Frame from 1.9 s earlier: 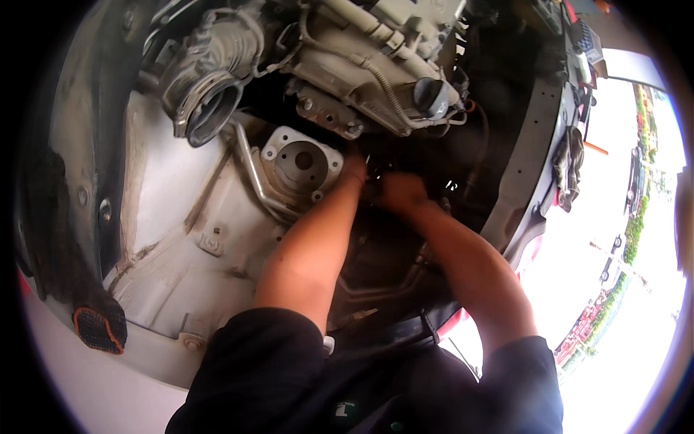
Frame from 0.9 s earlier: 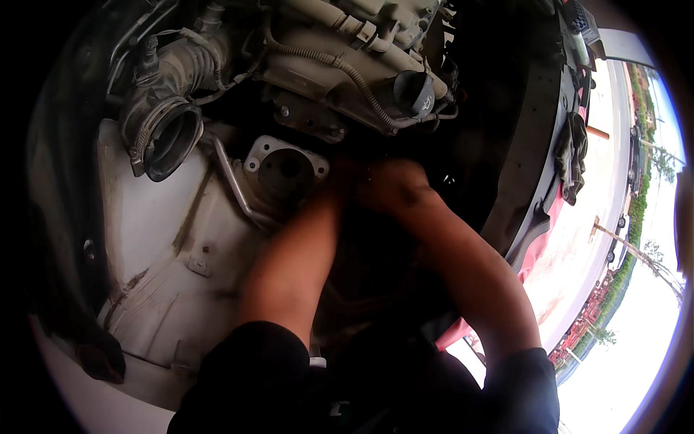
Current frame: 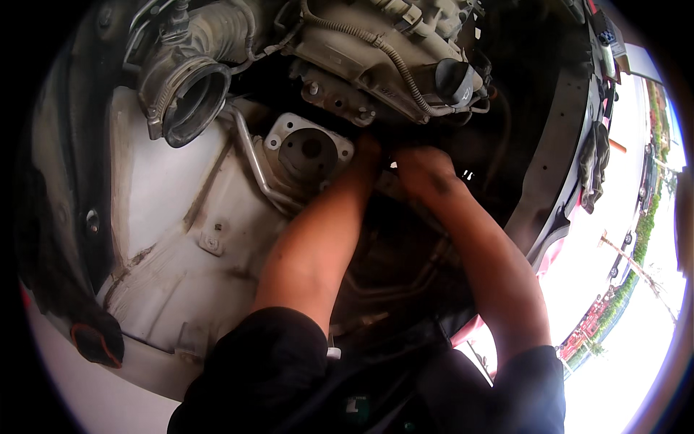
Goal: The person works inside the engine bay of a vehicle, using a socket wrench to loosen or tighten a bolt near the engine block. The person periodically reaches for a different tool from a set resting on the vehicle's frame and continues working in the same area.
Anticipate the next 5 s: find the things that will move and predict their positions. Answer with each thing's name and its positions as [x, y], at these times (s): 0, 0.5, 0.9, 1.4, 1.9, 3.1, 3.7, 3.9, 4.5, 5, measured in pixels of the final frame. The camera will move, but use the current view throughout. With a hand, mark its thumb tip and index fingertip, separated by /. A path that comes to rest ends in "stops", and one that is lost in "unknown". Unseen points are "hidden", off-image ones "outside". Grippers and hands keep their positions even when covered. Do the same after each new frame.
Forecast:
left hand: [372, 138]/[368, 133] [364, 134]/[357, 129] [359, 131]/[359, 132] [364, 140]/[351, 133] [354, 129]/[356, 131] [382, 127]/[370, 130] [364, 119]/[370, 132] [364, 122]/[368, 130] [363, 119]/[375, 130] [369, 122]/[373, 129]
right hand: [402, 173]/[401, 167] [382, 176]/[388, 178] [382, 179]/[392, 177] [403, 173]/[406, 172] [402, 175]/[408, 173] [408, 167]/[408, 163] [414, 161]/[413, 159] [412, 163]/[409, 158] [410, 167]/[409, 158] [395, 173]/[399, 169]

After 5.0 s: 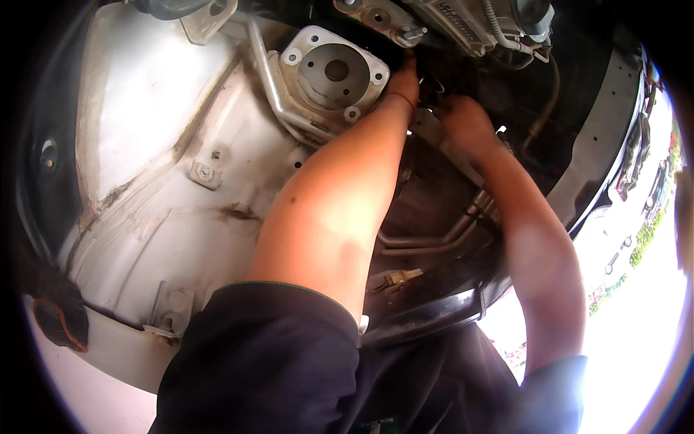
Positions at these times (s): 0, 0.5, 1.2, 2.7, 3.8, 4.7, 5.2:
left hand: [411, 56]/[412, 67] [408, 74]/[404, 75] [398, 78]/[393, 75] [383, 80]/[379, 73] [387, 93]/[383, 80] [395, 71]/[388, 67] [394, 66]/[390, 68]
right hand: [436, 113]/[439, 110] [441, 105]/[451, 101] [432, 103]/[445, 99] [453, 118]/[449, 115] [435, 122]/[435, 121] [443, 121]/[446, 123] [448, 115]/[452, 113]

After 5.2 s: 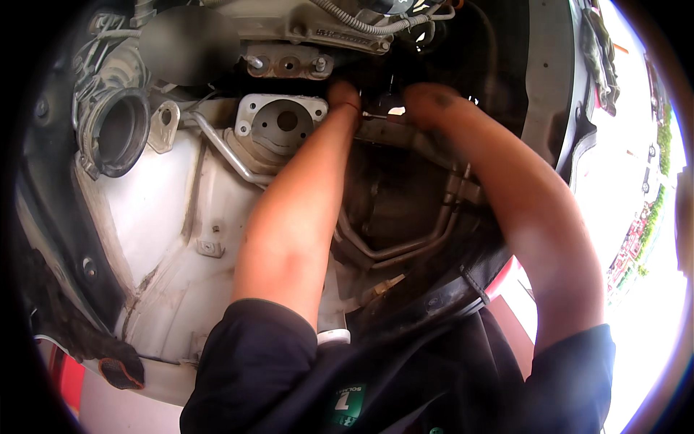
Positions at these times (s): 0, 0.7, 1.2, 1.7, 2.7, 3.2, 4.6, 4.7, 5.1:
left hand: [350, 86]/[348, 89] [365, 104]/[356, 100] [367, 91]/[361, 90] [367, 93]/[360, 91] [362, 90]/[355, 89] [331, 90]/[328, 92] [362, 81]/[361, 84] [366, 81]/[364, 84] [362, 87]/[360, 87]
right hand: [404, 114]/[411, 110] [371, 100]/[383, 92] [385, 105]/[396, 103] [373, 106]/[385, 96] [397, 113]/[401, 113] [339, 117]/[341, 104] [401, 120]/[407, 119] stops

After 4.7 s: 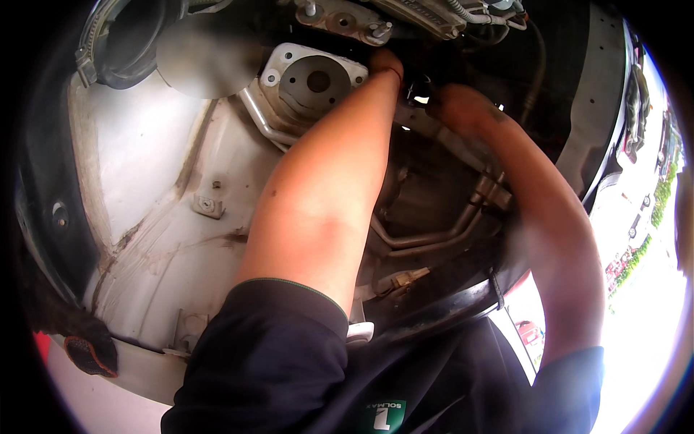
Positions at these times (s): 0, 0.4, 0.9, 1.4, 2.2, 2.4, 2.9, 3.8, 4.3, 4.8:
left hand: [392, 63]/[389, 65] [389, 67]/[385, 66] [387, 76]/[383, 72] [398, 62]/[392, 58] [386, 49]/[384, 55] [384, 53]/[378, 56] [372, 64]/[367, 55] [370, 83]/[366, 64] [370, 81]/[367, 61] [385, 63]/[377, 58]
right hand: [436, 109]/[440, 110] [434, 105]/[437, 106] [425, 102]/[425, 99] [430, 105]/[432, 106] [433, 108]/[437, 104] [433, 108]/[432, 104] [421, 106]/[422, 103] [413, 102]/[410, 104] [414, 91]/[412, 95] [409, 98]/[407, 99]

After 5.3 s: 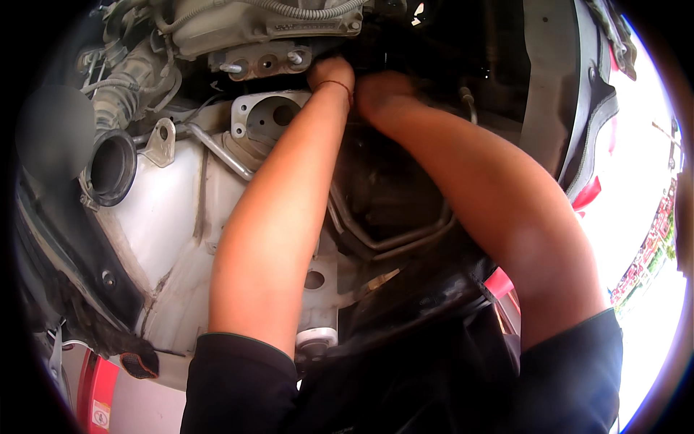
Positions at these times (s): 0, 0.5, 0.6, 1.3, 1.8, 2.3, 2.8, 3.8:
ratchet socket wrench: hidden hidden hidden hidden hidden [516, 274] outside [541, 268]
small metal spanner: hidden hidden hidden hidden hidden hidden outside [37, 288]
left hand: [340, 62]/[341, 69] [341, 55]/[347, 64] [346, 64]/[341, 69] [352, 58]/[345, 60] [350, 88]/[348, 98] unknown
right hand: [365, 96]/[369, 97] [372, 106]/[376, 108] [372, 105]/[375, 107] [379, 103]/[392, 101] [386, 119]/[390, 117] [468, 268]/[477, 175] [464, 378]/[477, 374] [536, 289]/[541, 283]

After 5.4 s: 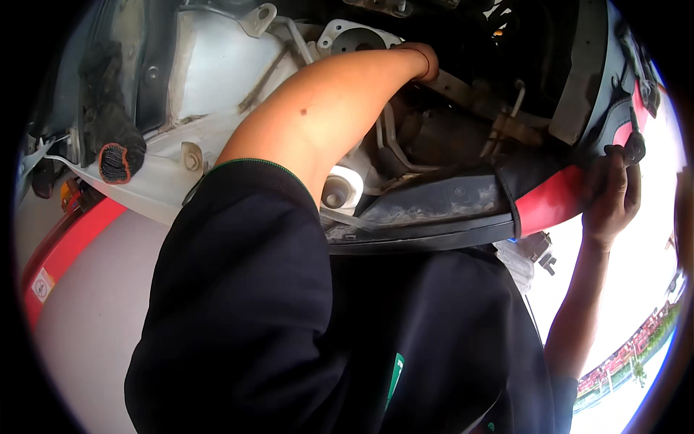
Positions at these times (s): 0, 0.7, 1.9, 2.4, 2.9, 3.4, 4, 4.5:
ratchet socket wrench: [633, 143] [630, 146] [635, 153] [630, 154] [626, 161] [620, 166] stops
left hand: [419, 76]/[416, 75] [428, 67]/[426, 66] [447, 57]/[431, 51] [443, 67]/[427, 66] [441, 68]/[426, 64] [435, 67]/[422, 63] [434, 60]/[420, 63] [431, 61]/[424, 66]
right hand: [618, 159]/[605, 149] [618, 155]/[605, 151] [621, 160]/[606, 152] [619, 158]/[607, 158] [613, 167]/[605, 161] [605, 169]/[601, 163] stops

